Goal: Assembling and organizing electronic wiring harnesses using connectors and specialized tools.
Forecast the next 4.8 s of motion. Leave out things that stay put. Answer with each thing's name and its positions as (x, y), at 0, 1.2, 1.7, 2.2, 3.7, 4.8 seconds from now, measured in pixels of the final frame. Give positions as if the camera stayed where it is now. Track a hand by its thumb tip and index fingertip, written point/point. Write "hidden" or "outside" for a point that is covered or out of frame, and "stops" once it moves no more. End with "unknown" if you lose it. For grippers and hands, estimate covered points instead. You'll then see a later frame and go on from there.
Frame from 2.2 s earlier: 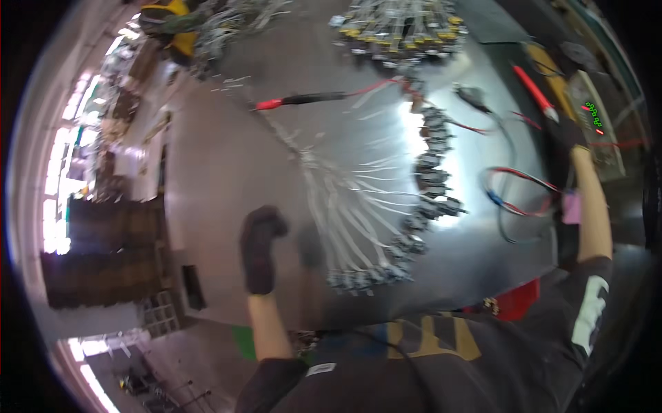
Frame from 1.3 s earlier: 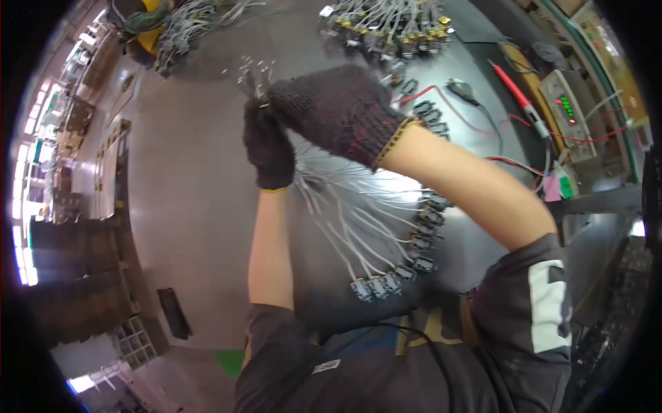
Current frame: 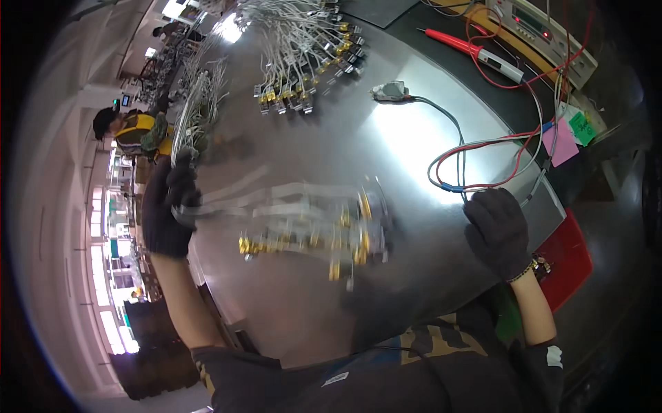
bundle of white wires with gray connectors: (274, 212) (331, 348) (331, 348) (331, 348) hidden hidden
bundle of white wires with gray connectors: hidden (377, 314) (377, 314) (367, 323) (316, 353) (304, 257)
white and green paper tag: hidden hidden hidden (364, 325) (505, 56) (522, 164)
left hand: (162, 164)/(180, 150) (398, 346)/(395, 342) (372, 323)/(381, 322) (373, 324)/(374, 321) (279, 367)/(263, 345) (292, 280)/(285, 280)
right hand: (475, 224)/(475, 209) (329, 306)/(323, 307) (322, 313)/(318, 316) (316, 319)/(313, 322) (500, 194)/(520, 175) (384, 244)/(380, 216)

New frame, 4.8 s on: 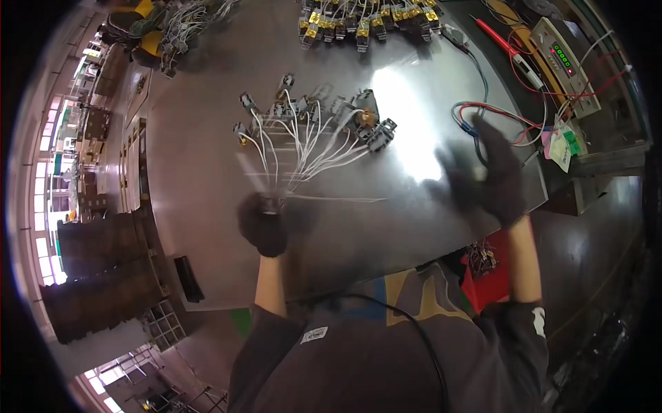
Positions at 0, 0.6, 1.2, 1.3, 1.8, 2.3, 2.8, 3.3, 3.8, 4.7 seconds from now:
bundle of white wires with gray connectors: (305, 155) (286, 158) (282, 163) (282, 162) (290, 163) (288, 167) (289, 176) (292, 175) (292, 177) (284, 178)
left hand: (266, 193)/(256, 189) (251, 161)/(246, 156) (254, 167)/(245, 157) (254, 165)/(245, 156) (256, 164)/(249, 157) (261, 165)/(251, 158) (264, 165)/(254, 160) (262, 166)/(251, 160) (257, 166)/(248, 158) (231, 166)/(233, 156)
right hand: (467, 161)/(484, 117) (351, 242)/(352, 208) (346, 237)/(340, 212) (338, 232)/(336, 206) (344, 226)/(345, 203) (340, 237)/(341, 213) (342, 230)/(337, 206) (358, 195)/(363, 171) (383, 208)/(382, 185) (338, 212)/(335, 198)

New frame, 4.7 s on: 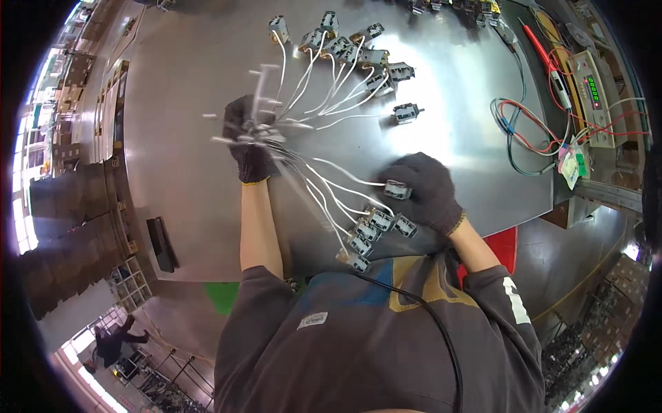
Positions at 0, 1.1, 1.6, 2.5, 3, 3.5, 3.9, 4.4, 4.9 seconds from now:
bundle of white wires with gray connectors: (316, 139) (321, 139) (317, 142) (318, 150) (316, 149) (306, 150) (311, 162) (325, 165) (325, 163)
left hand: (244, 117)/(247, 104) (272, 109)/(263, 89) (268, 112)/(258, 89) (268, 110)/(263, 84) (262, 116)/(263, 89) (261, 108)/(257, 87) (256, 119)/(254, 96) (280, 98)/(283, 88) (283, 81)/(288, 84)
right hand: (387, 192)/(387, 175) (419, 163)/(417, 136) (390, 158)/(400, 121) (397, 150)/(395, 125) (404, 117)/(402, 85) (419, 146)/(403, 116) (377, 146)/(380, 100) (437, 136)/(448, 103) (429, 150)/(436, 136)

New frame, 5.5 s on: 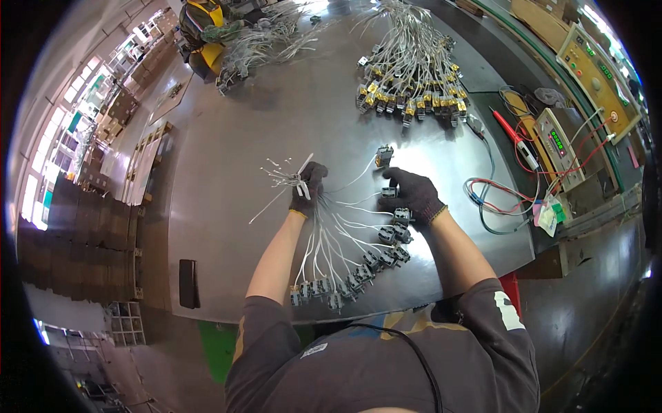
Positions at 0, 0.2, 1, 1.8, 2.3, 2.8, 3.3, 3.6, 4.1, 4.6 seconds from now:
bundle of white wires with gray connectors: (336, 227) (335, 229) (356, 219) (352, 213) (347, 225) (341, 223) (341, 223) (354, 221) (352, 226) (351, 228)
tape-wrapped test plug: (475, 124) (475, 124) (475, 124) (491, 109) (572, 134) (596, 272) (475, 252) (444, 179) (440, 176) (436, 180)
left hand: (321, 169)/(324, 175) (322, 169)/(324, 175) (335, 153)/(338, 159) (332, 156)/(335, 160) (329, 189)/(316, 175) (304, 240)/(299, 232) (380, 209)/(386, 169) (385, 205)/(403, 156) (388, 205)/(405, 162) (388, 208)/(402, 166)
right hand: (386, 201)/(393, 185) (400, 206)/(406, 202) (430, 185)/(432, 172) (488, 114)/(500, 106) (586, 168)/(572, 142) (563, 328)/(590, 280) (457, 256)/(467, 244) (425, 179)/(435, 166) (419, 178)/(428, 166) (417, 180)/(425, 168)

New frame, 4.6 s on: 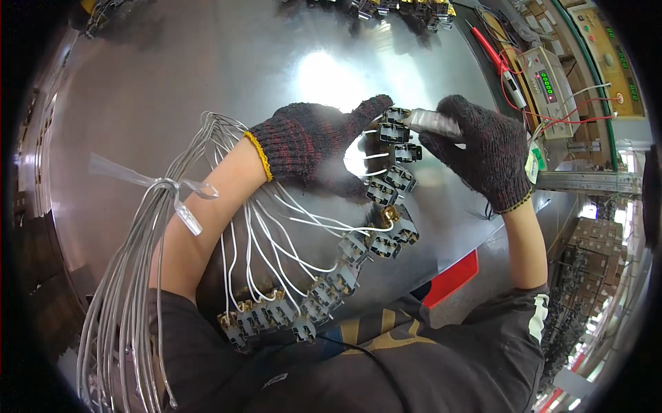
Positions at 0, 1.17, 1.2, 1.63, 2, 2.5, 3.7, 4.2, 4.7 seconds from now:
bundle of white wires with gray connectors: (281, 215) (278, 213) (278, 213) (276, 212) (280, 210) (280, 210) (278, 210) (281, 208) (326, 218)
tape-wrapped test plug: (433, 123) (426, 131) (427, 133) (426, 131) (444, 149) (448, 151) (429, 185) (420, 184) (449, 254)
left hand: (361, 192)/(380, 99) (360, 186)/(381, 99) (361, 188)/(376, 103) (356, 180)/(385, 97) (362, 190)/(375, 98) (366, 187)/(379, 100) (359, 164)/(386, 86) (360, 164)/(379, 89) (322, 181)/(375, 116)
right hand: (424, 134)/(444, 111) (424, 148)/(435, 116) (424, 150)/(435, 118) (429, 154)/(434, 114) (443, 167)/(447, 132) (446, 168)/(448, 130) (418, 200)/(435, 165) (415, 199)/(424, 164) (435, 272)/(452, 238)

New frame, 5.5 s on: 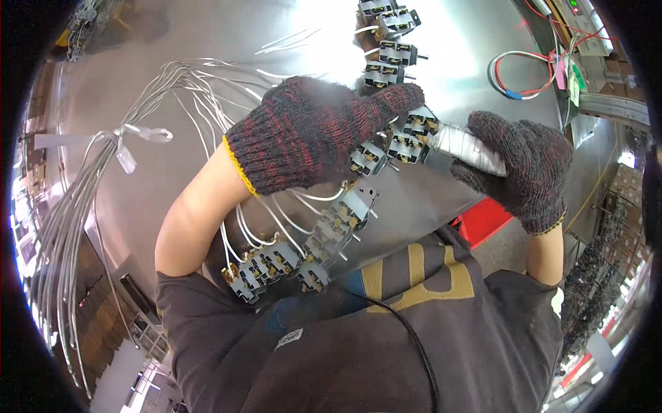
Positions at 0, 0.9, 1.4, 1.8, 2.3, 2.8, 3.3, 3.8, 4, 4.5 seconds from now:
bundle of white wires with gray connectors: (274, 191) (249, 113) (235, 130) (229, 148) (234, 152) (226, 162) stops
tape-wrapped test plug: (468, 150) (485, 146) (471, 151) (446, 176) (443, 181) (384, 220) (382, 202) (385, 201) (442, 174) (479, 69)
left hand: (352, 164)/(407, 90) (371, 170)/(424, 83) (364, 168)/(404, 94) (352, 159)/(392, 93) (341, 162)/(386, 99) (343, 170)/(382, 96) (336, 155)/(373, 105) (334, 163)/(374, 104) (334, 167)/(372, 102) (249, 258)/(228, 192)
right hand: (465, 164)/(477, 118) (499, 150)/(488, 116) (469, 171)/(485, 115) (445, 196)/(457, 146) (443, 198)/(452, 147) (392, 239)/(407, 195) (390, 221)/(395, 165) (398, 221)/(393, 169) (427, 194)/(444, 134) (454, 166)/(460, 141)

